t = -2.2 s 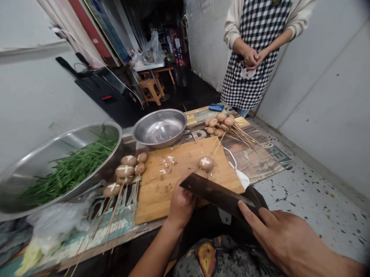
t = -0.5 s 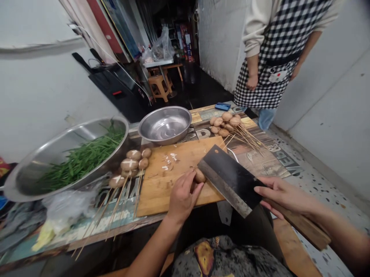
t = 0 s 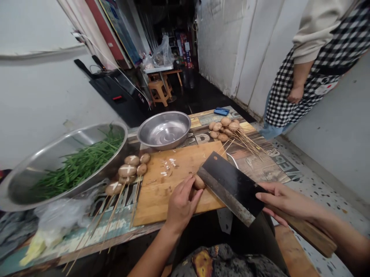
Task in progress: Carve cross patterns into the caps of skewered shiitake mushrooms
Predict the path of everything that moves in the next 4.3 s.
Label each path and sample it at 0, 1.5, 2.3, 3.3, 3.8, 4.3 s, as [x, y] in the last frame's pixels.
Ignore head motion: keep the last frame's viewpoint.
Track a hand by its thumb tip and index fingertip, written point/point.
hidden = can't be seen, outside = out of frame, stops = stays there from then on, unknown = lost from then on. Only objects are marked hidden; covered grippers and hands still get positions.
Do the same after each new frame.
cleaver with wooden handle: [246, 195] [264, 202] [268, 208] [274, 211] [277, 216] [241, 198]
shiitake mushroom skewer: [199, 180] [204, 174] [205, 175] [207, 175] [207, 176] [195, 177]
left hand: [199, 190]/[196, 178] [200, 180]/[198, 182] [194, 172]/[186, 179] [195, 181]/[196, 186] [207, 183]/[197, 187] [195, 185]/[192, 171]
right hand: [251, 195]/[258, 205] [273, 205]/[276, 211] [279, 214]/[285, 222] [285, 219]/[289, 227] [288, 223]/[289, 230] [247, 201]/[253, 206]

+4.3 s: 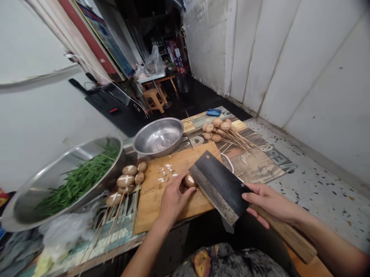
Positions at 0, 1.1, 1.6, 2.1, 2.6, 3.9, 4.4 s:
cleaver with wooden handle: [232, 195] [226, 198] [221, 193] [226, 186] [239, 189] [246, 210] [246, 212]
shiitake mushroom skewer: [190, 179] [188, 180] [188, 181] [191, 180] [196, 175] stops
left hand: [191, 187]/[187, 174] [191, 186]/[186, 175] [190, 186]/[187, 175] [181, 180]/[184, 173] [194, 187]/[195, 175] [199, 187]/[199, 178] [199, 187]/[199, 178]
right hand: [238, 197]/[244, 202] [231, 197]/[235, 198] [226, 191]/[232, 193] [230, 184]/[237, 189] [243, 196]/[249, 202] [252, 216]/[261, 225] [252, 216]/[257, 222]

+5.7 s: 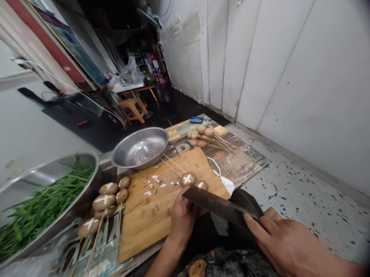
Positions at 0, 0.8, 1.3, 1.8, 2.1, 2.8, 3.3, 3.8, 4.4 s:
cleaver with wooden handle: [228, 209] [228, 216] [226, 217] [238, 208] [246, 203] [245, 199] stops
right hand: [265, 236]/[243, 218] [271, 246]/[245, 222] [260, 247]/[238, 220] unknown

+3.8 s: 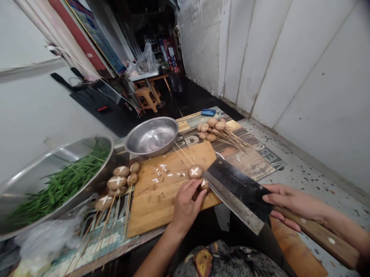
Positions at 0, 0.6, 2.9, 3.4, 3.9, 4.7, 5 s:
cleaver with wooden handle: [250, 200] [251, 203] hidden hidden [259, 187] [290, 187] [290, 190]
shiitake mushroom skewer: [198, 176] [198, 176] [207, 177] [140, 173] [122, 172] stops
shiitake mushroom skewer: [204, 127] [204, 127] [204, 127] [204, 127] [204, 127] [214, 125] [205, 127]
left hand: [204, 189]/[203, 182] [204, 185]/[207, 181] [195, 169]/[194, 169] [123, 199]/[123, 192] [125, 184]/[116, 187] [216, 128]/[215, 128] [208, 129]/[209, 128]

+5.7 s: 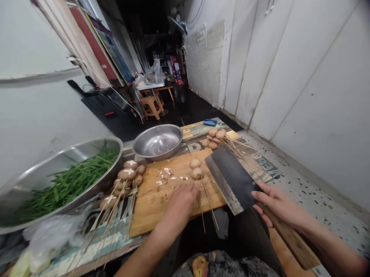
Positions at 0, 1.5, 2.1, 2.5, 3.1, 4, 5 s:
cleaver with wooden handle: [242, 190] [235, 194] [236, 192] [229, 194] [228, 200] [247, 194] [247, 190]
shiitake mushroom skewer: [197, 170] [197, 169] [198, 169] [201, 171] stops
left hand: [192, 193]/[202, 185] [198, 176]/[200, 171] [200, 177]/[201, 172] [204, 182]/[207, 178] [202, 183]/[208, 180] [208, 182]/[209, 178] [205, 180]/[206, 174]
right hand: [247, 192]/[254, 199] [239, 199]/[246, 202] [240, 196]/[247, 202] [259, 216]/[242, 201] [259, 224]/[240, 205] [254, 200]/[260, 209] [252, 196]/[261, 203]

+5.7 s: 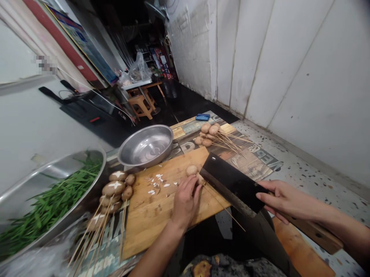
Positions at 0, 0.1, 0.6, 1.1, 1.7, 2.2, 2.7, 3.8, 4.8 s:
cleaver with wooden handle: [246, 192] [246, 192] [244, 189] [242, 191] [247, 193] [254, 190] [260, 189] [228, 203] [222, 197]
shiitake mushroom skewer: [196, 175] [196, 175] [196, 175] [196, 174] [197, 175] [198, 176] [199, 175] [190, 185] [188, 186]
left hand: [199, 185]/[201, 179] [199, 185]/[201, 179] [199, 185]/[200, 178] [199, 184]/[200, 179] [197, 178]/[200, 184] [171, 171]/[173, 172] [209, 181]/[196, 175] [189, 191]/[187, 183] [189, 192]/[187, 183]
right hand: [253, 200]/[262, 205] [252, 199]/[262, 203] [251, 194]/[257, 196] [250, 189]/[253, 192] [252, 191]/[258, 195] [260, 192]/[267, 193] [268, 195]/[277, 200] [232, 211]/[240, 217] [228, 200]/[234, 204]

